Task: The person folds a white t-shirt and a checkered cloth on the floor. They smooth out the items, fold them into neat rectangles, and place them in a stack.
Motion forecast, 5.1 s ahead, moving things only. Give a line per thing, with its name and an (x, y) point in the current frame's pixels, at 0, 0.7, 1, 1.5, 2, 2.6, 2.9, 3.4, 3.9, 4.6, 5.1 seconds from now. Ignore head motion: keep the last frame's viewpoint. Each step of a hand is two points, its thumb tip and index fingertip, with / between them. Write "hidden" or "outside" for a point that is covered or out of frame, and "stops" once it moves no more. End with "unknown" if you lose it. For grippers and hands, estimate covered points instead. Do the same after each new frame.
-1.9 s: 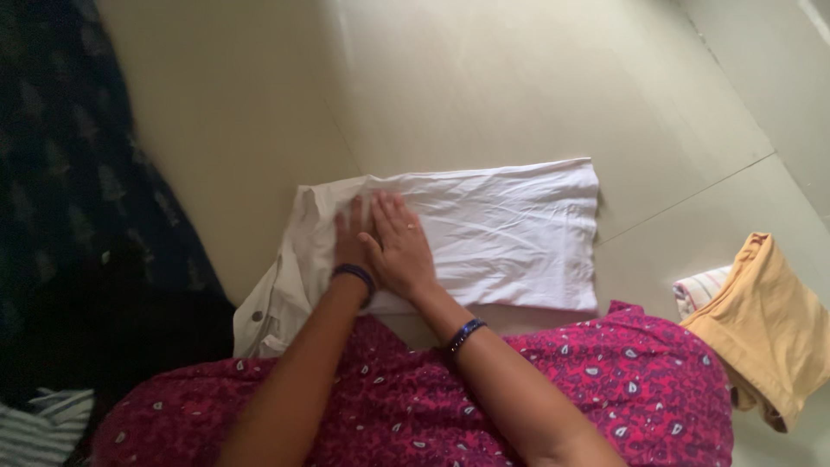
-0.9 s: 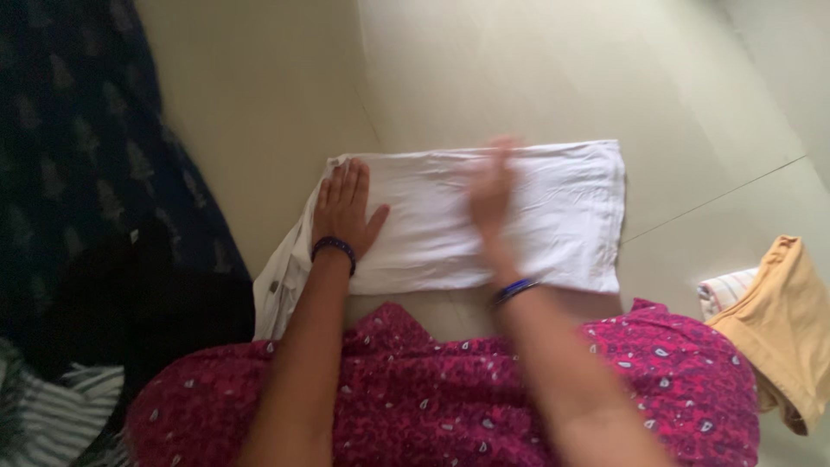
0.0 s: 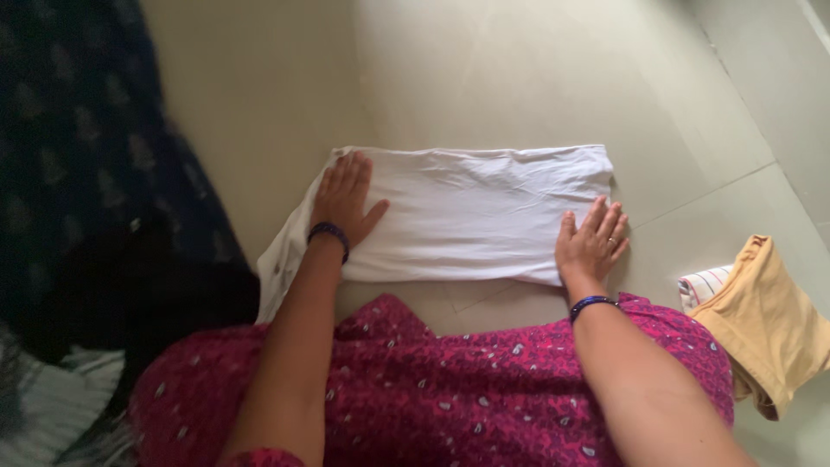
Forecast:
white sleeveless t-shirt: (434, 215) (405, 237) (431, 241) (453, 240) (433, 233) (461, 240) (459, 241) (440, 258) (430, 255) (409, 269) (384, 274)
left hand: (382, 203)/(364, 162) (320, 308)/(283, 234) (288, 264)/(292, 220) (287, 234)/(285, 222) (287, 221)/(277, 221) (335, 312)/(335, 271) (291, 305)/(274, 268) (219, 262)/(214, 265) (210, 242)/(201, 235) (230, 239)/(221, 235) (241, 238)/(232, 230)
right hand: (568, 215)/(606, 197) (486, 237)/(513, 195) (519, 253)/(554, 205) (550, 218)/(579, 190) (451, 225)/(463, 181) (424, 206)/(424, 167) (414, 210)/(422, 168) (413, 213)/(425, 170) (414, 214)/(421, 173) (354, 173)/(348, 152) (233, 251)/(219, 226)

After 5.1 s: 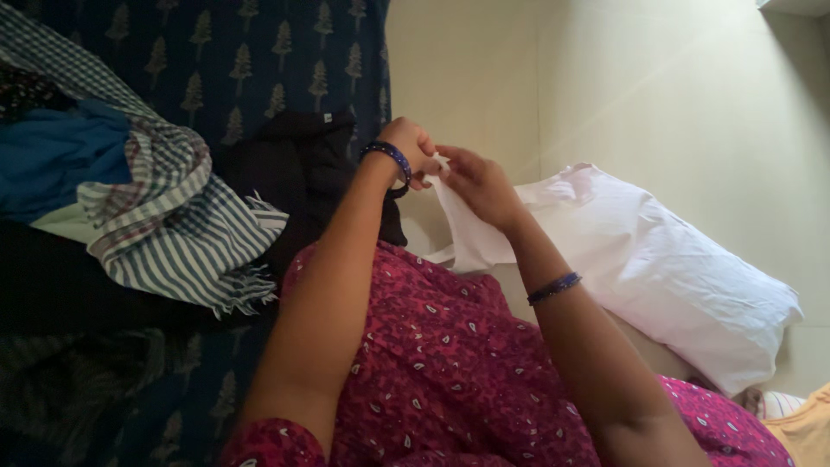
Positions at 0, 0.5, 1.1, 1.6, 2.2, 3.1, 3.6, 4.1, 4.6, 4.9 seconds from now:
white sleeveless t-shirt: (622, 246) (632, 258) (628, 264) (635, 265) (636, 265) (644, 267) (629, 266) (601, 258) (599, 267) (612, 267)
left hand: (440, 167)/(433, 158) (470, 223)/(443, 232) (456, 237)/(442, 236) (431, 235)/(428, 229) (455, 173)/(450, 172) (480, 140)/(481, 148) (476, 135)/(508, 118) (479, 128)/(490, 73) (480, 128)/(480, 67) (461, 98)/(461, 103)
right hand: (446, 172)/(442, 149) (499, 191)/(493, 181) (521, 215)/(516, 202) (523, 322)/(509, 305) (506, 315)/(498, 300) (520, 294)/(513, 280) (522, 178)/(509, 173) (496, 147)/(489, 139) (495, 137)/(502, 119) (489, 144)/(504, 119)

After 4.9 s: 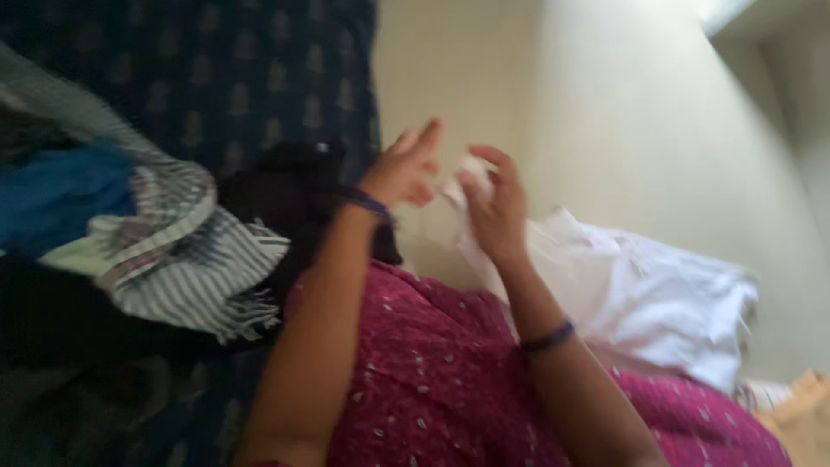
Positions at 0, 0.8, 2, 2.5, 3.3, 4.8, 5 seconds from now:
white sleeveless t-shirt: (590, 285) (562, 270) (559, 259) (555, 254) (543, 277) (538, 265) (534, 267)
left hand: (434, 129)/(434, 131) (367, 187)/(355, 176) (359, 190)/(348, 179) (351, 191)/(342, 183) (333, 194)/(319, 191) stops
right hand: (465, 172)/(477, 148) (572, 218)/(571, 208) (538, 207)/(544, 204) (521, 183)/(524, 178) (534, 209)/(531, 207) (516, 193)/(519, 190) (516, 193)/(516, 190)

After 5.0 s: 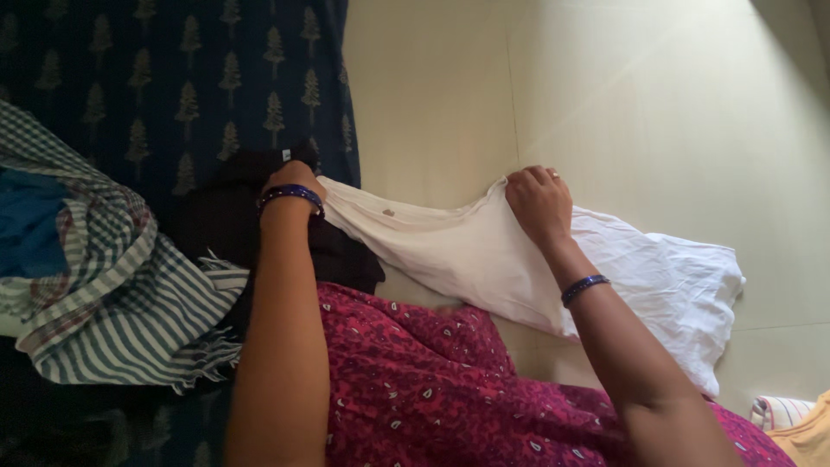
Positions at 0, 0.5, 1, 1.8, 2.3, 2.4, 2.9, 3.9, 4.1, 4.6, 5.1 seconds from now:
white sleeveless t-shirt: (532, 266) (513, 267) (526, 259) (590, 319) (570, 342) (578, 333) (565, 314) (590, 331) (580, 327) stops
left hand: (312, 186)/(299, 185) (301, 174)/(301, 172) (285, 170)/(283, 173) (331, 231)/(321, 226) (388, 238)/(383, 226) (467, 288)/(468, 276) (575, 400)/(590, 357) (556, 275)/(560, 267) (544, 258)/(544, 250) (531, 254)/(532, 242) (525, 245)/(526, 241)
right hand: (511, 185)/(511, 181) (513, 180)/(516, 181) (499, 197)/(506, 188) (521, 296)/(554, 260) (613, 344)/(605, 326) (682, 346)/(671, 344) (753, 333)/(764, 323) (779, 342)/(801, 344) (777, 348)/(804, 348) (783, 348)/(784, 347) (763, 329)/(777, 331)

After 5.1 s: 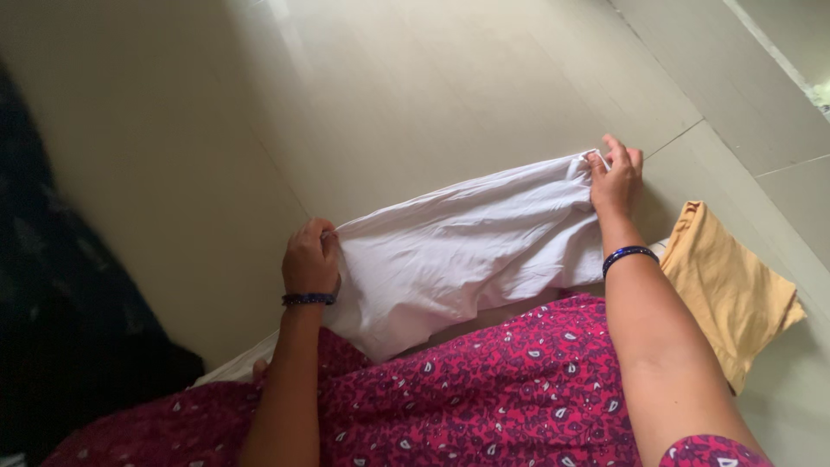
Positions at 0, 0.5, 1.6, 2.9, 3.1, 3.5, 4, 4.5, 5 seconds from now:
white sleeveless t-shirt: (434, 259) (410, 248) (254, 450) (252, 276) (221, 219) (290, 232) (356, 249) (334, 246) (334, 246)
left hand: (331, 236)/(330, 232) (283, 238)/(283, 234) (101, 330)/(97, 320) (144, 233)/(149, 227) (132, 201)/(123, 197) (228, 256)/(228, 245) (287, 287)/(284, 269) (304, 272)/(292, 216) (298, 287)/(246, 207)
right hand: (590, 154)/(601, 148) (644, 138)/(647, 134) (586, 280)/(591, 261) (513, 168)/(516, 151) (497, 138)/(502, 122) (563, 159)/(556, 160) (538, 252)/(532, 239) (468, 185)/(478, 159) (412, 191)/(420, 159)

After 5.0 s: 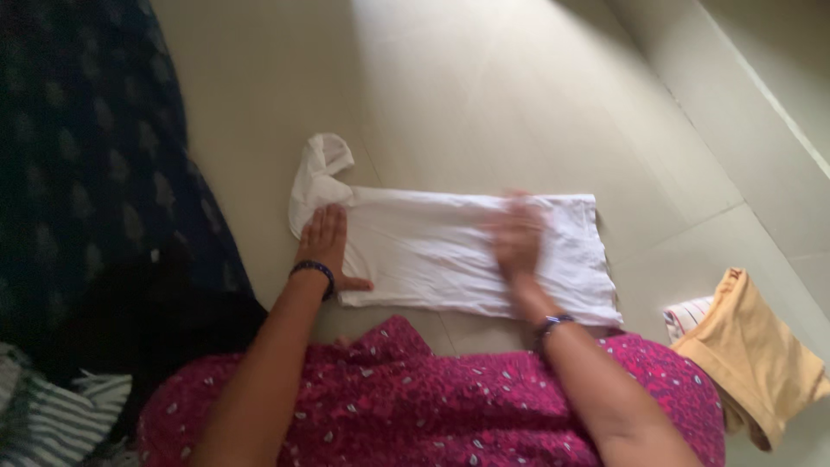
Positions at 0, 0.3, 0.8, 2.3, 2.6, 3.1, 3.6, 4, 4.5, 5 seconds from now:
white sleeveless t-shirt: (421, 249) (421, 249) (421, 249) (447, 267) (450, 263) (459, 258) (489, 254) (492, 255) (488, 260) (495, 270)
left hand: (368, 291)/(340, 209) (354, 284)/(336, 210) (364, 306)/(335, 218) (342, 245)/(300, 234) (327, 203)/(331, 196) (270, 193)/(273, 185) (531, 316)/(545, 274) (419, 291)/(360, 264) (374, 290)/(368, 288) (386, 302)/(367, 273)
right hand: (489, 225)/(503, 198) (332, 266)/(346, 227) (437, 240)/(459, 206) (363, 290)/(378, 233) (383, 271)/(391, 229) (422, 259)/(401, 221) (409, 272)/(406, 246) (402, 268)/(407, 251) (400, 260)/(411, 239) (409, 270)/(408, 257)

